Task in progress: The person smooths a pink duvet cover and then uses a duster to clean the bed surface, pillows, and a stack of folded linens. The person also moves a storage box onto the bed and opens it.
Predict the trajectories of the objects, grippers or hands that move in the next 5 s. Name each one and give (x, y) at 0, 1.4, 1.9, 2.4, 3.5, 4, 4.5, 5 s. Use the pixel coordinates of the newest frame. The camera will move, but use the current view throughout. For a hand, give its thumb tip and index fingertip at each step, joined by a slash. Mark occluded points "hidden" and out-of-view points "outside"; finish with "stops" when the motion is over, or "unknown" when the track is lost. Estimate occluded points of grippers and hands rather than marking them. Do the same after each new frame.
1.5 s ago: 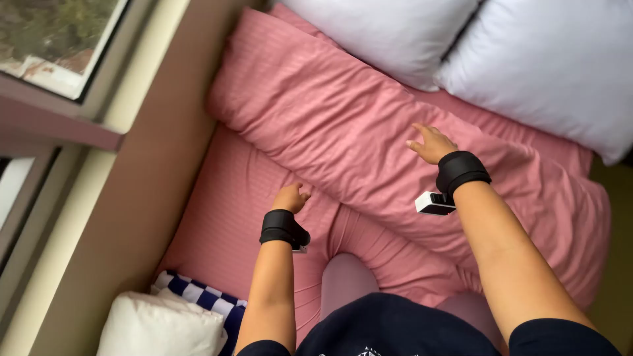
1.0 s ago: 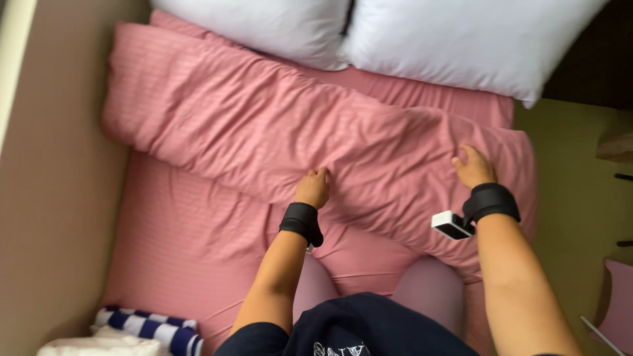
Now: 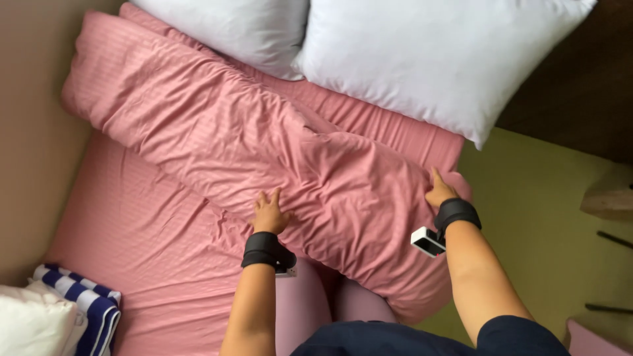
pink duvet: (272, 158) (272, 158) (272, 158) (272, 158) (272, 158) (272, 158) (272, 158) (328, 198)
left hand: (294, 216)/(283, 189) (294, 220)/(285, 176) (298, 206)/(292, 191) (382, 297)/(363, 275) outside (395, 355)/(379, 344) (447, 314)/(428, 306) (466, 304)/(449, 296)
right hand: (431, 193)/(431, 167) (347, 233)/(354, 208) (414, 251)/(404, 224) (441, 251)/(432, 237) (469, 270)/(462, 259) (510, 221)/(507, 213) (463, 181)/(459, 166) (454, 199)/(452, 192)

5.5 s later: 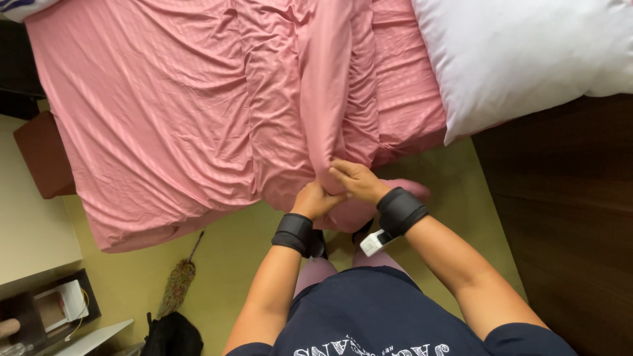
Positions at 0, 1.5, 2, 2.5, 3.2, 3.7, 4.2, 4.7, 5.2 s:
pink duvet: (312, 74) (307, 71) (319, 42) (356, 37) (363, 77) (367, 94) (363, 82) (350, 66) (351, 58)
left hand: (347, 199)/(329, 176) (338, 203)/(332, 169) (382, 182)/(380, 134) (462, 183)/(446, 148) (349, 205)/(332, 203) (340, 179)/(316, 172) (327, 193)/(317, 187) (380, 225)/(369, 213) (370, 200)/(361, 193)
right hand: (332, 173)/(328, 165) (368, 159)/(369, 158) (416, 123)/(406, 128) (478, 128)/(474, 125) (454, 142)/(467, 128) (437, 151)/(443, 151) (436, 162)/(444, 151) (395, 180)/(406, 183) (394, 197)/(390, 193)

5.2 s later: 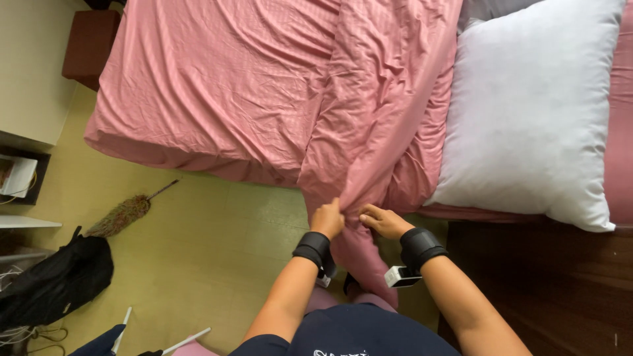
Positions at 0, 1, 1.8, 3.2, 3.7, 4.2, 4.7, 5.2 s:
pink duvet: (386, 89) (376, 120) (376, 120) (373, 132) (375, 148) (368, 159) (369, 156) (379, 133)
left hand: (341, 214)/(337, 205) (302, 220)/(296, 211) (287, 193)/(294, 179) (301, 189)/(317, 185) (275, 191)/(293, 188) (308, 225)/(324, 222) (304, 237)/(324, 235) (333, 223)/(336, 227)
right hand: (362, 218)/(361, 216) (398, 258)/(405, 252) (338, 234)/(354, 230) (286, 269)/(293, 268) (276, 230)/(284, 227) (300, 242)/(311, 244) (324, 279)/(337, 289) (339, 290)/(355, 314)

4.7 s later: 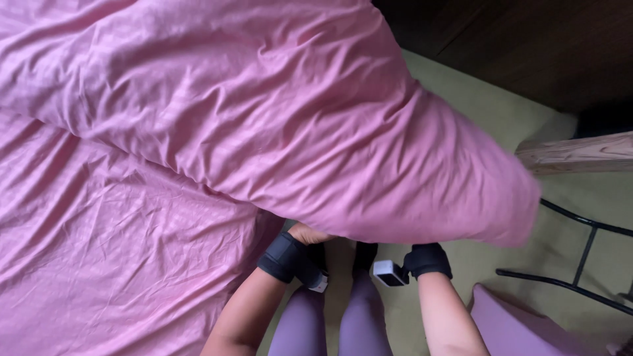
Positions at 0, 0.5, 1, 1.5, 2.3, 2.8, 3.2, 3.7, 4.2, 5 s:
pink duvet: (247, 109) (210, 83) (201, 72) (177, 52) outside (97, 169) (158, 310) (111, 182) outside outside
left hand: (350, 231)/(352, 200) (337, 184)/(344, 180) (323, 191)/(330, 192) (363, 223)/(352, 177) (437, 230)/(464, 120) (464, 206)/(508, 181) (489, 215)/(541, 178) unknown
right hand: (402, 207)/(417, 192) (422, 190)/(458, 179) (402, 217)/(430, 172) (522, 174)/(515, 156) (536, 186)/(504, 156) (614, 323)/outside (505, 305)/(498, 272) (423, 217)/(426, 180) outside outside

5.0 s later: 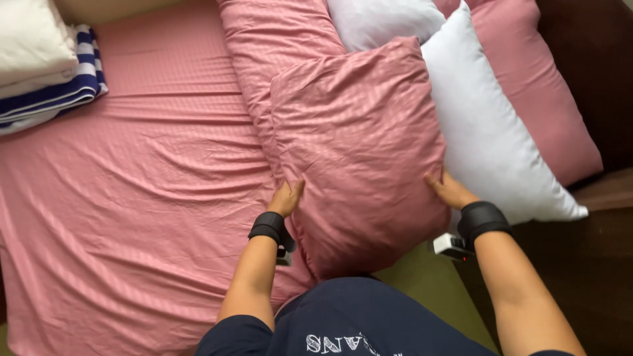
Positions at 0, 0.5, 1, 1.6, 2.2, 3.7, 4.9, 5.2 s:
pink duvet: (351, 143) (361, 133) (351, 131) (356, 143) (354, 157) (333, 239) stops
pink bed sheet: (143, 203) (143, 203) (143, 203) (143, 203) (143, 203) (143, 203) (121, 262) (133, 257)
left hand: (300, 179)/(288, 174) (326, 188)/(299, 164) (317, 196)/(287, 171) (318, 235)/(308, 233) (327, 268)/(317, 267) outside outside outside
right hand: (427, 174)/(437, 158) (416, 152)/(424, 129) (413, 150)/(411, 122) (432, 188)/(440, 165) (434, 222)/(443, 207) (295, 327)/(295, 317) (183, 336)/(193, 321) (178, 343)/(185, 326)

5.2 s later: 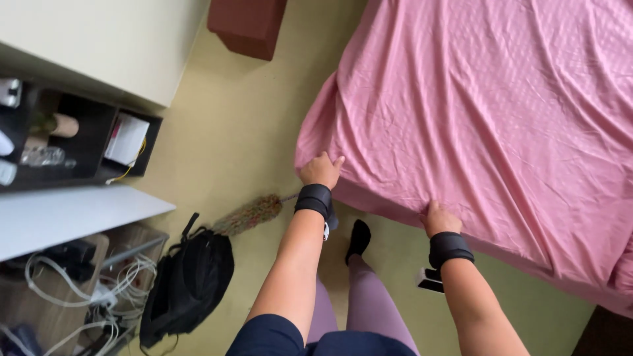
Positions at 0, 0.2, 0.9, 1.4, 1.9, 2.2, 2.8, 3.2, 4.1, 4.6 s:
multicolored fluffy duster: (253, 213) (253, 213) (253, 213) (253, 213) (253, 213) (254, 217) (224, 210) (230, 213) (192, 68) outside
pink bed sheet: (485, 119) (479, 126) (475, 133) stops
left hand: (341, 158)/(325, 160) (339, 152)/(329, 154) (290, 190)/(287, 191) (289, 200)/(287, 199) (304, 198)/(293, 192) (308, 196)/(304, 196) (258, 213)/(258, 213) (196, 251)/(201, 251) (119, 125)/(116, 122) outside
right hand: (420, 216)/(433, 208) (428, 214)/(427, 214) (358, 213)/(365, 212) (310, 212)/(315, 196) (326, 211)/(325, 205) (298, 196)/(300, 177) (288, 218)/(283, 204) (329, 197)/(328, 189) (357, 143)/(363, 141) (349, 129)/(359, 126)

